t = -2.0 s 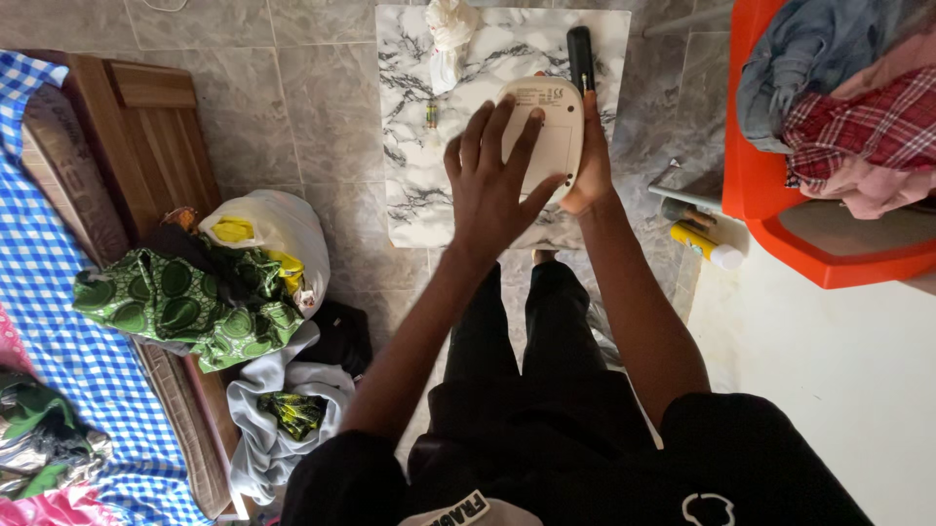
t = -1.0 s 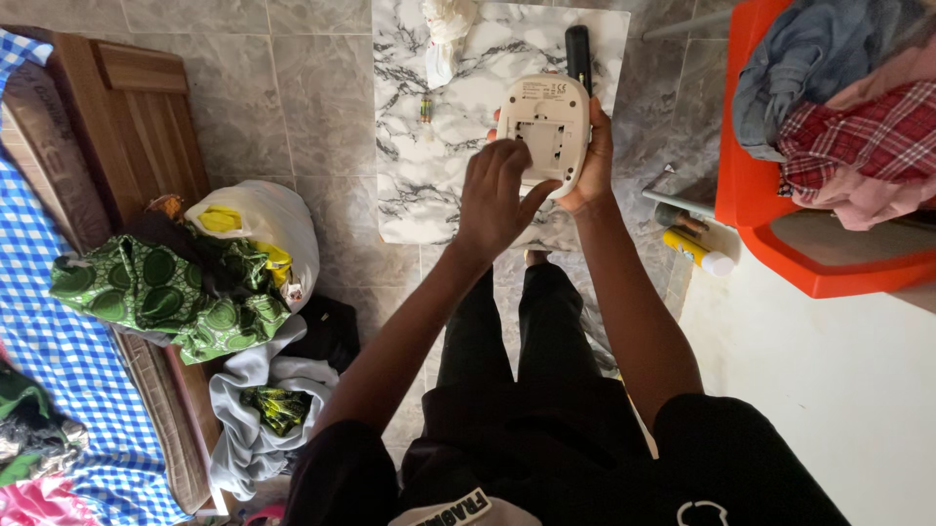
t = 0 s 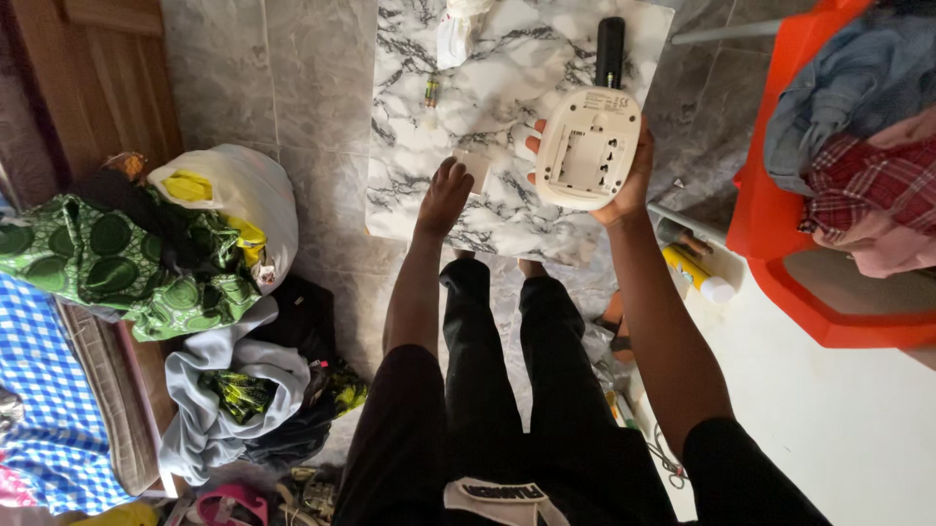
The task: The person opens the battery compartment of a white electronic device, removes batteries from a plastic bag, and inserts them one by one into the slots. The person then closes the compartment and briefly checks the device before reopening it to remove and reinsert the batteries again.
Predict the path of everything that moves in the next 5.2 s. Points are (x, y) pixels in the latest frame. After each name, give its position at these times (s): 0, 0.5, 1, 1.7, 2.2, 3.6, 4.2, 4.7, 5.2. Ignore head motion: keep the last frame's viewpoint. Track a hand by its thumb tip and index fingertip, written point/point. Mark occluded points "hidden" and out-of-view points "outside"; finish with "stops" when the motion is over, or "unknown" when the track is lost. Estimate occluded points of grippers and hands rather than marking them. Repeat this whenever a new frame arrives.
white electronic device: (588, 149) (585, 143) (556, 140) (529, 99) (556, 98) stops
small white plastic bag: (461, 25) (461, 25) (461, 25) (461, 25) (461, 25) (484, 129) (446, 137) (496, 135) (510, 161)
left hand: (464, 187)/(466, 183) (463, 181)/(476, 160) (523, 154)/(507, 115) (503, 116)/(495, 87) (474, 53)/(455, 5) (488, 138)/(460, 106) (427, 115)/(439, 115) (498, 151)/(489, 135) (467, 125)/(474, 126)
right hand: (647, 120)/(575, 103) (637, 115)/(573, 98) (612, 117)/(559, 104) (572, 81)/(556, 85) (576, 95)/(579, 85) (497, 183)/(508, 122) (602, 137)/(589, 147) (500, 170)/(517, 153) (564, 201)/(577, 201)

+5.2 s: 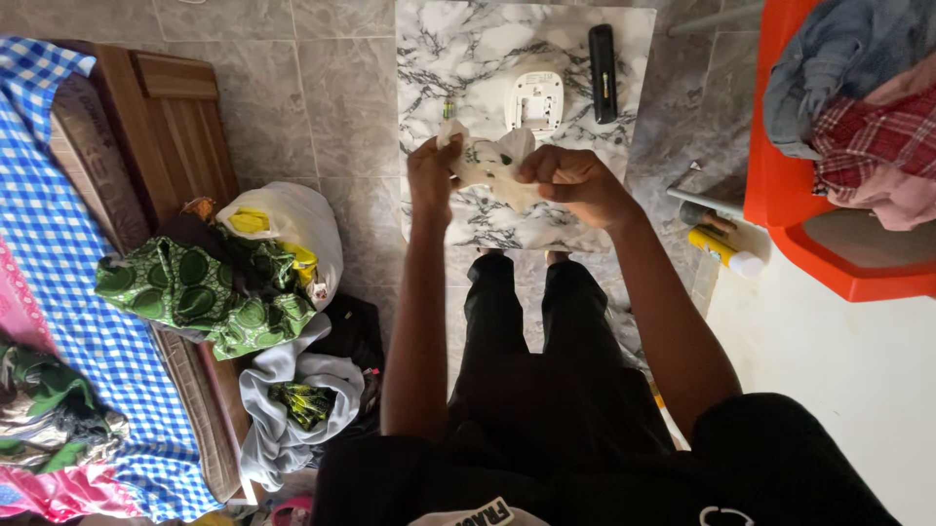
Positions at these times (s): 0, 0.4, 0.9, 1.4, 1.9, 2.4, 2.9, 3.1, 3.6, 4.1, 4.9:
small white plastic bag: (493, 164) (492, 179) (509, 173) (528, 152) (499, 133) (488, 180) (480, 177) (482, 183) (475, 189) (474, 193) (477, 200)
left hand: (455, 138)/(462, 138) (464, 142)/(464, 144) (492, 179)/(474, 159) (487, 174)/(482, 145) (493, 165)/(482, 174) (436, 174)/(449, 164) (477, 206)/(454, 178) (464, 208)/(458, 205) (445, 190)/(455, 180) (441, 191)/(447, 186) (450, 181)/(465, 186)
right hand: (540, 192)/(554, 191) (496, 193)/(504, 175) (539, 153)/(540, 146) (558, 151)/(554, 141) (507, 184)/(518, 143) (540, 181)/(549, 165) (486, 205)/(497, 182) (490, 194)/(500, 167) (487, 191)/(490, 190) (477, 214)/(474, 202) (481, 190)/(477, 188)

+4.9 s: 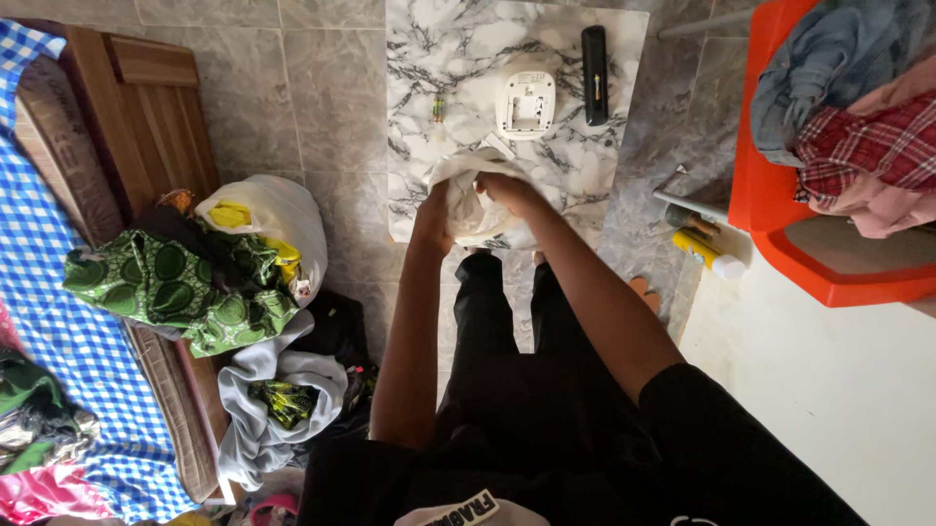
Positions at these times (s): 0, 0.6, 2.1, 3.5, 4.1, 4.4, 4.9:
small white plastic bag: (472, 197) (491, 168) (457, 69) (452, 84) stops
left hand: (445, 177)/(460, 182) (484, 174)/(454, 158) (430, 71)/(417, 68) (460, 173)/(455, 156) (469, 174)/(456, 158) (465, 176)/(454, 157) (447, 154)/(445, 149)
right hand: (475, 187)/(472, 184) (497, 163)/(475, 157) (489, 168)/(500, 152) (462, 167)/(476, 145) (471, 159)/(475, 145) (460, 162)/(476, 135) (453, 152)/(452, 149)

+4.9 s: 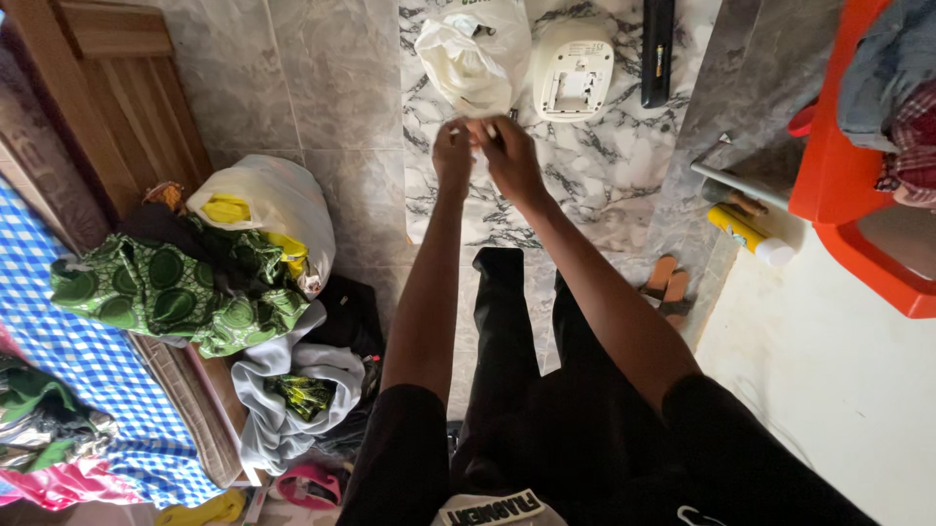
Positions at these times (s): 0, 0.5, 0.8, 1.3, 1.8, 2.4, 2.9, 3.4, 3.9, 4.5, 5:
white electronic device: (573, 73) (573, 73) (573, 73) (580, 76) (629, 282) outside outside outside outside outside (513, 473)
black and copper battery: hidden hidden (591, 121) (620, 105) (687, 273) outside outside outside outside outside (519, 441)
left hand: (465, 125)/(461, 118) (444, 101)/(441, 92) (529, 144)/(519, 125) (560, 94)/(531, 72) (595, 291)/(575, 241) outside/(579, 457) outside/(675, 483) outside/(715, 499) outside/(688, 513) outside/(653, 461) (496, 463)/(488, 385)
right hand: (478, 131)/(475, 127) (468, 103)/(461, 61) (582, 131)/(580, 105) (619, 108)/(610, 79) (684, 303)/(671, 257) outside outside outside outside outside (595, 324)/(591, 296)

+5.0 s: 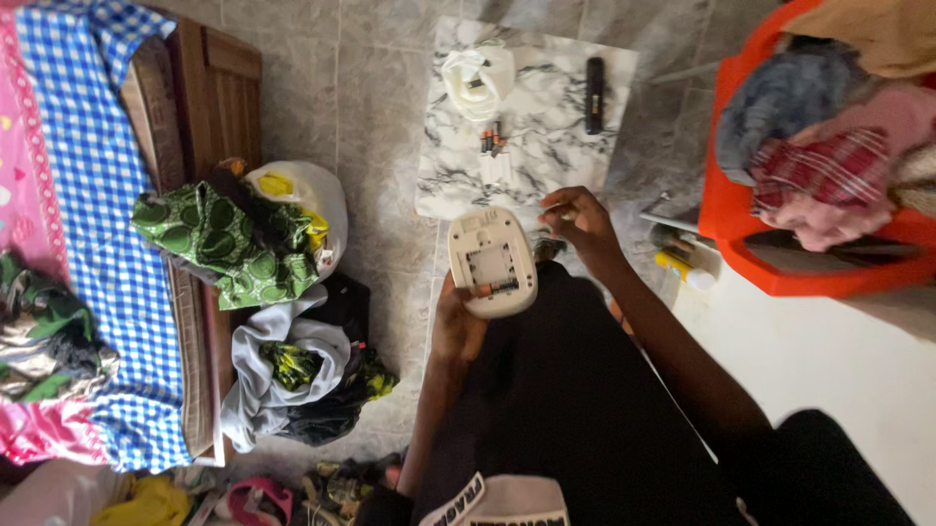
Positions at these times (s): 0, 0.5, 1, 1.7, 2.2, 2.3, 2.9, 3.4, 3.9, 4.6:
white electronic device: (493, 263) (465, 230) (467, 204) (513, 237) (565, 240) (571, 240) (575, 237) (597, 240) (590, 235) (591, 232)
black and copper battery: (496, 288) (469, 249) (473, 225) (521, 269) (573, 271) (577, 271) (583, 270) (602, 273) (594, 267) (595, 264)
black and copper battery: (497, 148) (491, 154) (513, 168) (588, 232) (589, 268) (590, 265) (596, 274) (604, 282) (605, 278) (614, 274)
left hand: (479, 292)/(478, 252) (453, 251)/(456, 229) (453, 228)/(455, 204) (502, 274)/(493, 225) (529, 242)/(499, 207) (543, 252)/(496, 207) (576, 273)/(570, 253) (578, 282)/(581, 263) (580, 277)/(593, 253) (583, 271)/(581, 256)
right hand: (553, 223)/(551, 206) (489, 159)/(499, 155) (513, 152)/(517, 164) (592, 249)/(595, 219) (598, 264)/(611, 244) (597, 261)/(612, 242) (668, 234)/(645, 190) (656, 238)/(638, 209) (644, 232)/(627, 201) (647, 231)/(630, 197)

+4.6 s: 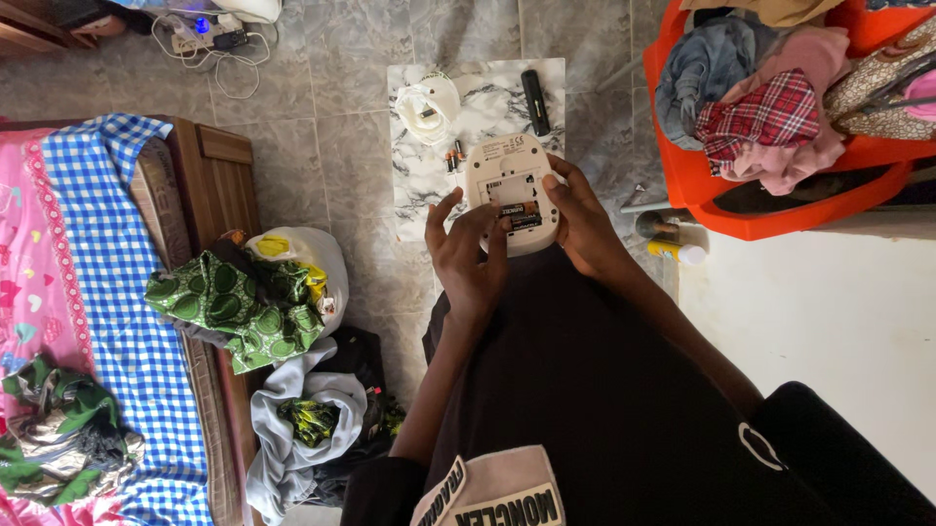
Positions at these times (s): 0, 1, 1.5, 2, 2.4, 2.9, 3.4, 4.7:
white electronic device: (512, 194) (498, 198) (450, 234) (432, 226) (424, 205) (430, 188) (452, 201) (512, 221)
black and copper battery: (522, 222) (509, 226) (458, 255) (439, 241) (429, 220) (435, 205) (460, 227) (526, 251)
black and copper battery: (519, 209) (503, 213) (455, 245) (435, 234) (426, 213) (433, 197) (457, 217) (523, 239)
black and copper battery: (459, 150) (459, 150) (459, 150) (459, 150) (445, 175) (473, 182) (516, 162) (524, 215)
left hand: (503, 221)/(495, 205) (485, 225)/(468, 205) (437, 255)/(433, 226) (420, 242)/(420, 224) (416, 223)/(419, 211) (417, 204)/(421, 189) (450, 214)/(432, 186) (519, 242)/(492, 202)
right hand: (554, 179)/(541, 160) (541, 184)/(529, 162) (472, 220)/(475, 205) (467, 193)/(466, 203) (447, 175)/(453, 166) (474, 168)/(473, 176) (530, 167)/(521, 158) (544, 221)/(548, 204)

